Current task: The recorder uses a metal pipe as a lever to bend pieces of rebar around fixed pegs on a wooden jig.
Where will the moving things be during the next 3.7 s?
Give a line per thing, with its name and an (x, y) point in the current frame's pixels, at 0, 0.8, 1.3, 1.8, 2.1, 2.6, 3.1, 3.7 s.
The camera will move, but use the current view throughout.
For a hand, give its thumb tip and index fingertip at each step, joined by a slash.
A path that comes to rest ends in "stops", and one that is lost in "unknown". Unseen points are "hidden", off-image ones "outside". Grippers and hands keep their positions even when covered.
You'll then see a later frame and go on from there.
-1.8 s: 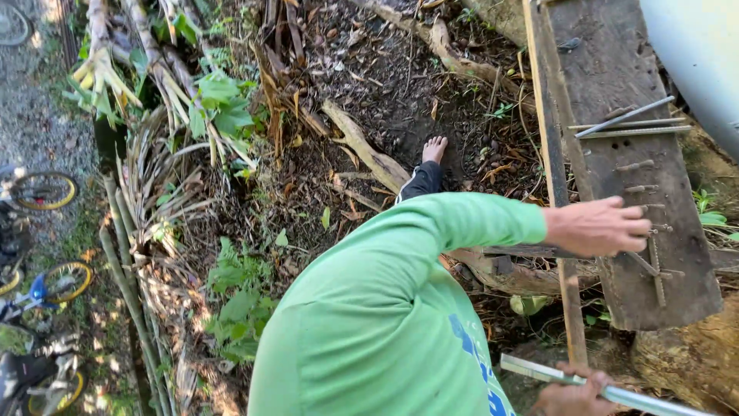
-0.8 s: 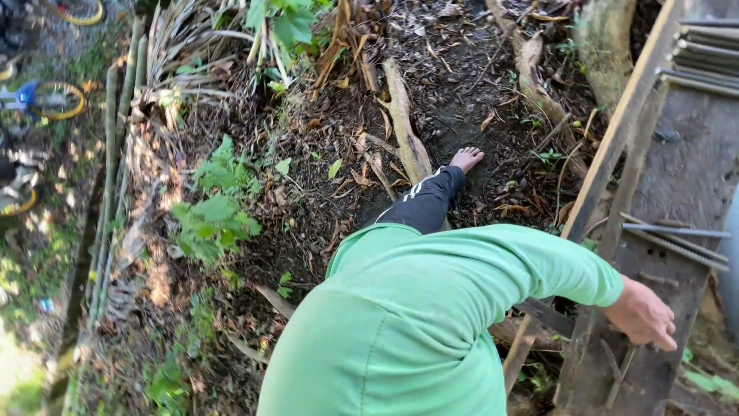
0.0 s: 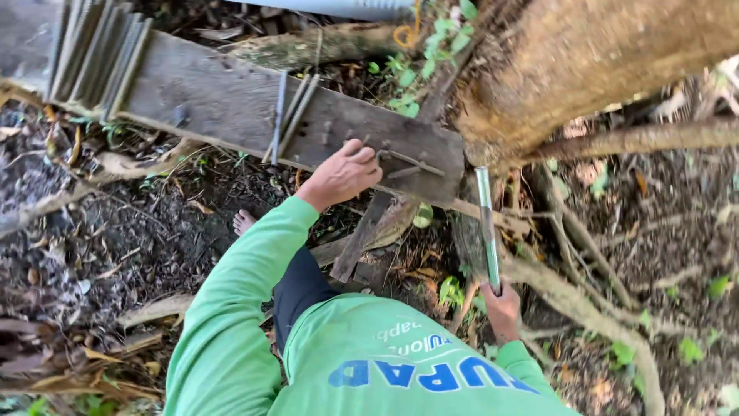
shiny metal pipe: (488, 235) (504, 265) (526, 229) (514, 212) (494, 210) (502, 212) (487, 218) (465, 228)
short bent rebar piece: (406, 159) (434, 148) (432, 142) (428, 138) (422, 136) (422, 135) (430, 138) (440, 140)
left hand: (370, 185)/(373, 176) (380, 177)/(385, 173) (378, 171)/(388, 168) (378, 169)/(387, 168) (378, 167)/(382, 162) (383, 156)/(375, 156) (389, 145)/(387, 146) (379, 146)/(373, 146)
right hand: (484, 282)/(490, 289) (511, 288)/(521, 294) (537, 241)/(551, 250) (527, 223)/(541, 231) (549, 244)/(561, 247) (569, 249)/(576, 251) unknown

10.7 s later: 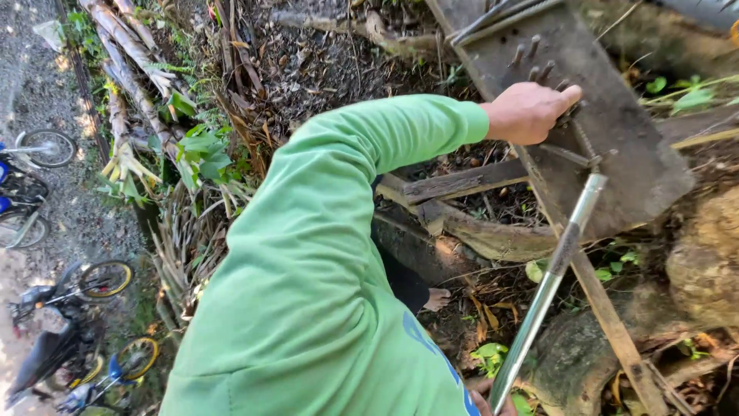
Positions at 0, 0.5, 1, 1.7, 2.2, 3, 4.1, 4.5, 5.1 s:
shiny metal pipe: hidden hidden hidden (465, 259) (459, 255) (435, 267) (435, 263) (447, 222) (424, 181)
short bent rebar piece: (584, 139) (558, 154) (585, 172) (627, 174) (612, 204) (578, 175) (583, 162) (560, 123) (503, 89)
left hand: (545, 118)/(569, 99) (527, 132)/(549, 117) (545, 148)/(574, 124) (577, 161)/(603, 135) (547, 192)/(586, 164) (419, 259)/(435, 259) (412, 277)/(423, 278) (411, 250)/(417, 259) (400, 215)/(405, 220)

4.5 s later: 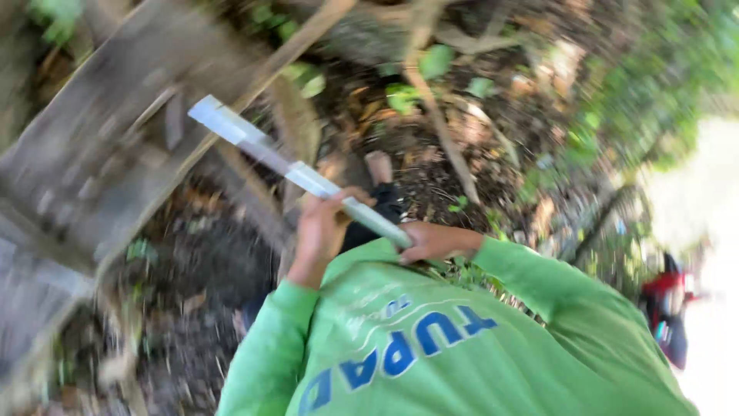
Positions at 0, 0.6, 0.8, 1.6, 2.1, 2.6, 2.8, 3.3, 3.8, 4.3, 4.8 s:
shiny metal pipe: (303, 174) (268, 212) (288, 198) (325, 163) (320, 167) (291, 151) (292, 153) (295, 153) (305, 153) (312, 159) (301, 166)
short bent rebar piece: (154, 107) (126, 173) (143, 134) (198, 86) (200, 100) (169, 43) (179, 44) (173, 49) (183, 52) (190, 55) (178, 68)
left hand: (343, 196)/(349, 187) (311, 221)/(315, 213) (325, 213)/(331, 205) (352, 219)/(360, 216) (344, 254)/(349, 247) (351, 282)/(340, 271) (343, 274)/(337, 266) (349, 274)/(342, 265) (356, 276)/(349, 268) (355, 293)/(341, 277) (335, 308)/(325, 291)
right hand: (404, 263)/(402, 250) (362, 287)/(358, 280) (372, 283)/(370, 276) (372, 293)/(374, 292) (379, 309)/(377, 303) (216, 28)/(193, 17) (231, 14)/outside (226, 25)/outside (232, 25)/(208, 15) (246, 34)/(216, 25) (238, 50)/(206, 38)

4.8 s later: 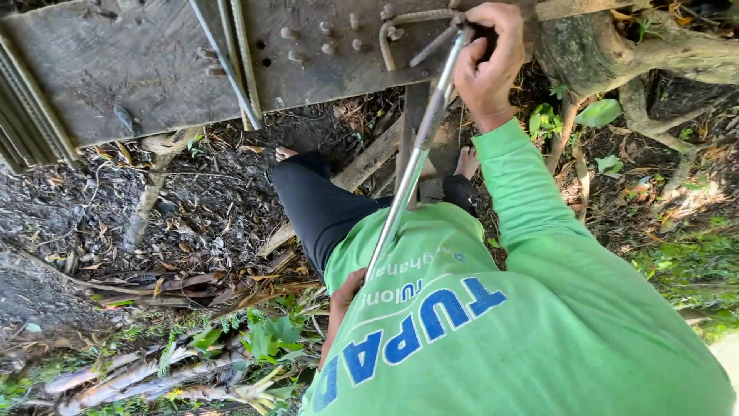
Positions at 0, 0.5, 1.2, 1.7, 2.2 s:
shiny metal pipe: (419, 153) (415, 150) (411, 158) (391, 155) (385, 147)
short bent rebar piece: (421, 16) (424, 9) outside outside outside
left hand: (378, 291)/(372, 270) (364, 279)/(364, 266) (384, 289)/(375, 269) (392, 278)/(380, 264) (387, 275)/(373, 262)
right hand: (483, 39)/(479, 15) (481, 31)/(478, 15) (480, 24)/outside (454, 19)/outside outside

